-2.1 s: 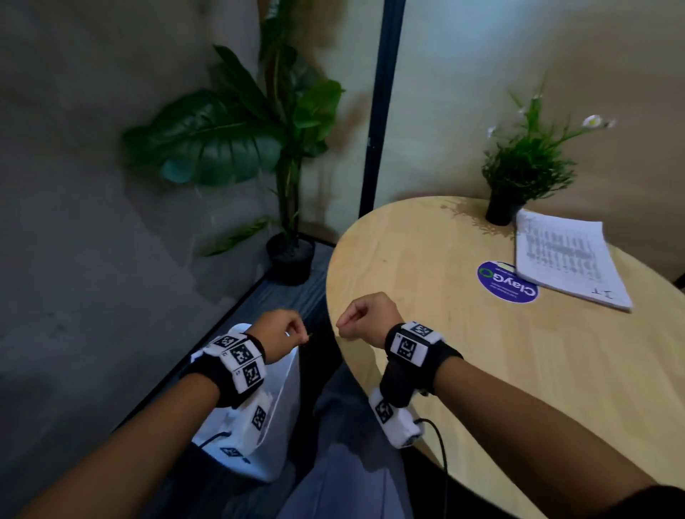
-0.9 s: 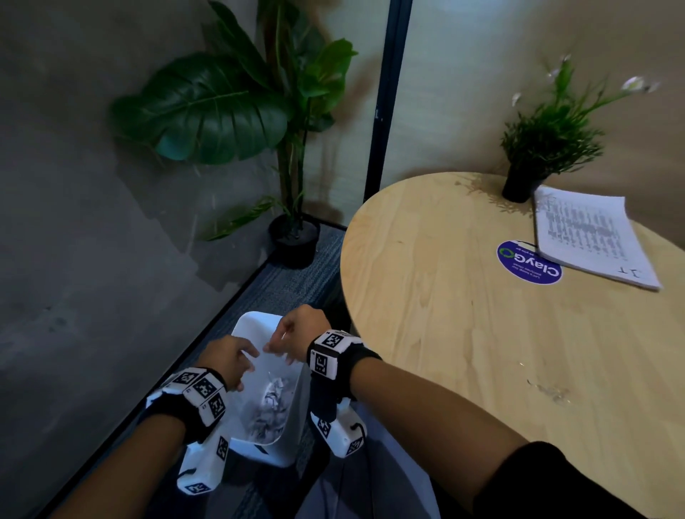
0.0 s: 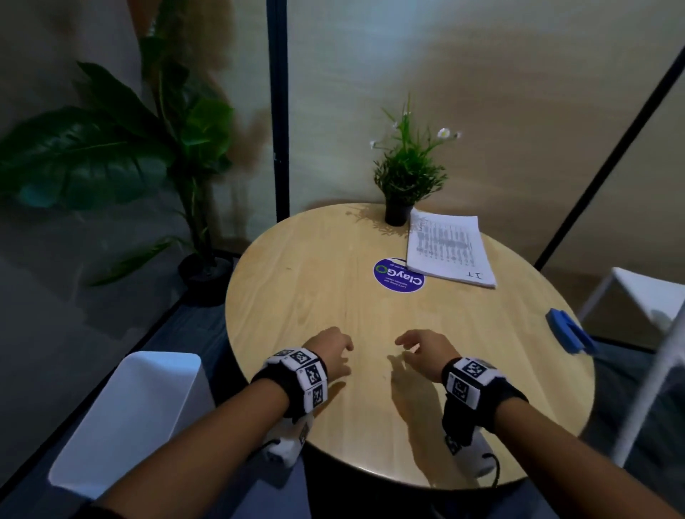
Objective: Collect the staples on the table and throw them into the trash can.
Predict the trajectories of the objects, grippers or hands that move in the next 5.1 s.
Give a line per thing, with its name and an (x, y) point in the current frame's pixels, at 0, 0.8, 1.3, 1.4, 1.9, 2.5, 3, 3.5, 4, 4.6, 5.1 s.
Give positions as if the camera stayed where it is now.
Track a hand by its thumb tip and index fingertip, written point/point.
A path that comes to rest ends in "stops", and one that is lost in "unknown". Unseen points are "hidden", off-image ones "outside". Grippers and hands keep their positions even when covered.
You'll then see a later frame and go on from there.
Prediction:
left hand: (351, 368)/(348, 346) (395, 403)/(374, 347) (388, 416)/(377, 361) (385, 406)/(374, 355) (383, 393)/(378, 376) (382, 390)/(380, 376) (389, 388)/(390, 383) (402, 396)/(406, 379) (402, 386)/(402, 385) (388, 372)/(390, 366) (245, 323)/(248, 329)
right hand: (405, 350)/(396, 341) (411, 387)/(408, 346) (421, 396)/(403, 369) (410, 397)/(405, 373) (393, 397)/(391, 389) (392, 388)/(394, 390) (416, 377)/(416, 384) (417, 376)/(416, 382) (418, 376)/(417, 382) (421, 380)/(418, 384) (291, 362)/(284, 367)

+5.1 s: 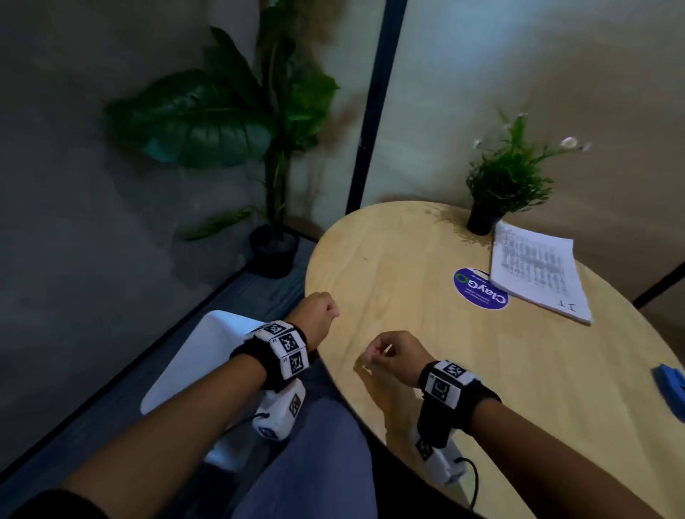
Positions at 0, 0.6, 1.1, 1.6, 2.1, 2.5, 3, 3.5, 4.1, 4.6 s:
left hand: (333, 308)/(332, 314) (192, 367)/(196, 371) (200, 374)/(191, 386) (230, 337)/(213, 357) (377, 358)/(386, 344) (453, 404)/(449, 380) (458, 432)/(465, 400) (459, 415)/(457, 395) (462, 401)/(469, 404) (467, 413)/(479, 398)
right hand: (371, 357)/(368, 362) (225, 346)/(225, 350) (224, 355)/(218, 358) (228, 337)/(243, 349) (417, 351)/(420, 372) (505, 414)/(493, 403) (501, 449)/(490, 398) (494, 441)/(494, 413) (482, 427)/(480, 410) (493, 433)/(488, 408)

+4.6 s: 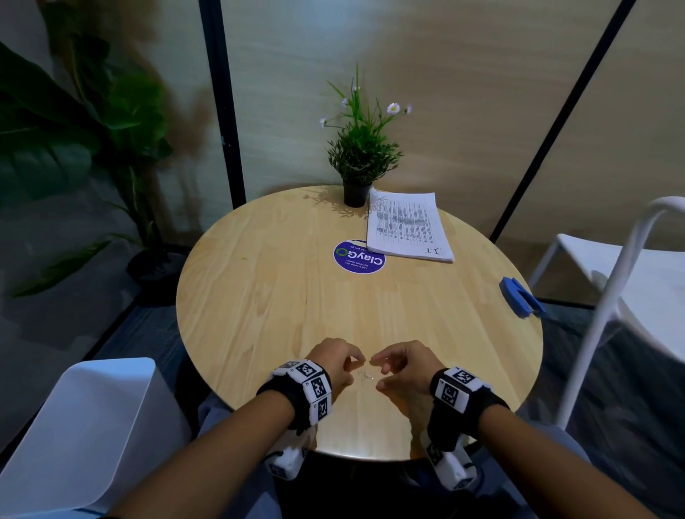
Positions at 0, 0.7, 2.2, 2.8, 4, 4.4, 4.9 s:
few loose metal staples: (368, 376) hidden hidden hidden (67, 394) (17, 436) hidden
left hand: (352, 375)/(363, 356) (364, 371)/(366, 368) (338, 340)/(338, 343) (342, 343)/(343, 349) (95, 385)/(88, 394) (45, 427)/(43, 431) (38, 440)/(59, 435)
right hand: (374, 384)/(368, 363) (376, 382)/(374, 371) (357, 376)/(353, 371) (360, 369)/(358, 375) (127, 365)/(129, 372) (72, 409)/(69, 410) (86, 409)/(85, 406)

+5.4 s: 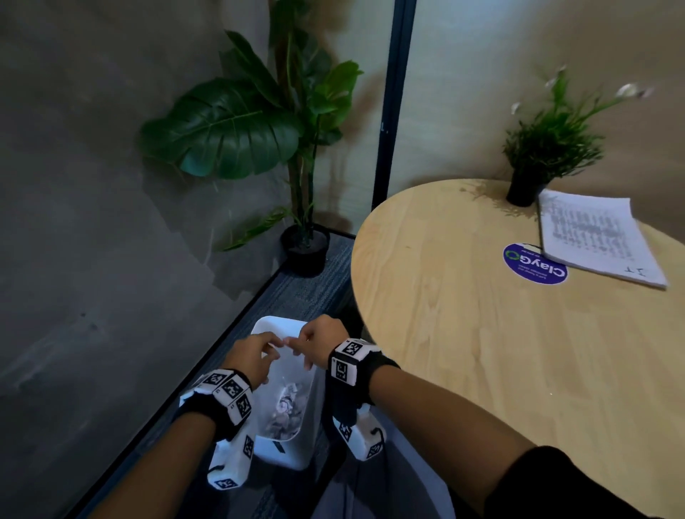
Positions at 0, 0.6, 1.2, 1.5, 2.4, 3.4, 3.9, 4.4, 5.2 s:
left hand: (272, 353)/(281, 351) (467, 366)/(474, 364) (548, 394)/(552, 383) (557, 397)/(550, 386) (536, 386)/(534, 380) (544, 390)/(540, 398) (556, 403)/(544, 396) (542, 398)/(539, 395) (532, 385)/(533, 382)
right hand: (284, 341)/(297, 358) (526, 366)/(515, 359) (571, 407)/(562, 389) (561, 398)/(552, 384) (575, 423)/(563, 426) (574, 414)/(566, 404) (576, 427)/(585, 427) (577, 415)/(570, 418) (551, 394)/(546, 382)

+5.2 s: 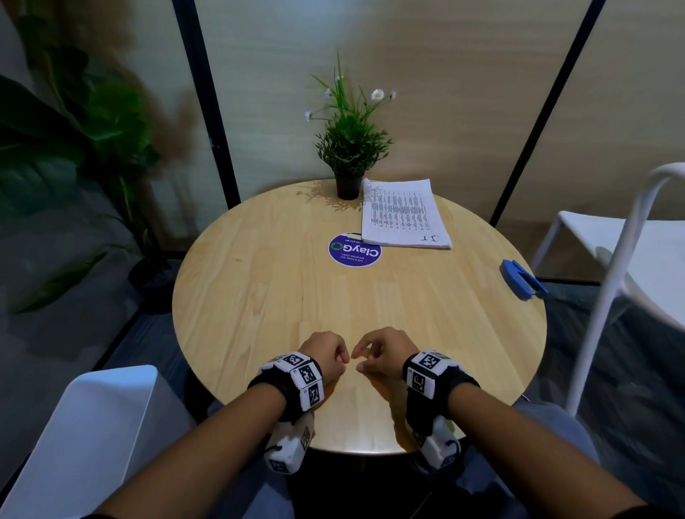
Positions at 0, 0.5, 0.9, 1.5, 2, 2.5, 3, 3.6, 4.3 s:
left hand: (342, 361)/(346, 358) (342, 370)/(345, 365) (345, 373)/(342, 361) (344, 373)/(342, 365) (332, 370)/(333, 366) (345, 364)/(347, 352) (350, 367)/(351, 360) (350, 361)/(347, 367) (344, 360)/(344, 361)
right hand: (354, 365)/(353, 355) (354, 371)/(355, 364) (350, 376)/(349, 357) (348, 368)/(350, 368) (352, 366)/(351, 369) (370, 354)/(366, 359) stops

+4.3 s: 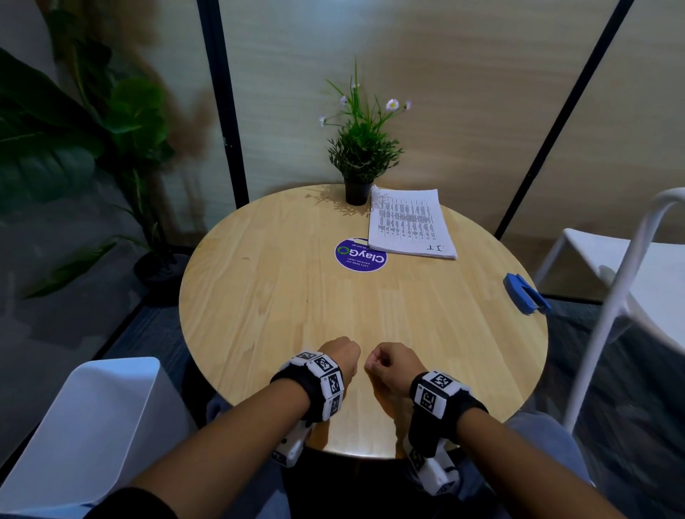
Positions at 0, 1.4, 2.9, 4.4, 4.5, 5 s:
left hand: (346, 363)/(345, 364) (337, 350)/(345, 353) (341, 363)/(340, 359) (86, 390)/(85, 397) (67, 402)/(68, 408) (51, 427)/(73, 425)
right hand: (369, 362)/(368, 366) (373, 366)/(370, 369) (372, 365)/(370, 370) (115, 371)/(118, 386) (89, 383)/(91, 398) (84, 414)/(96, 415)

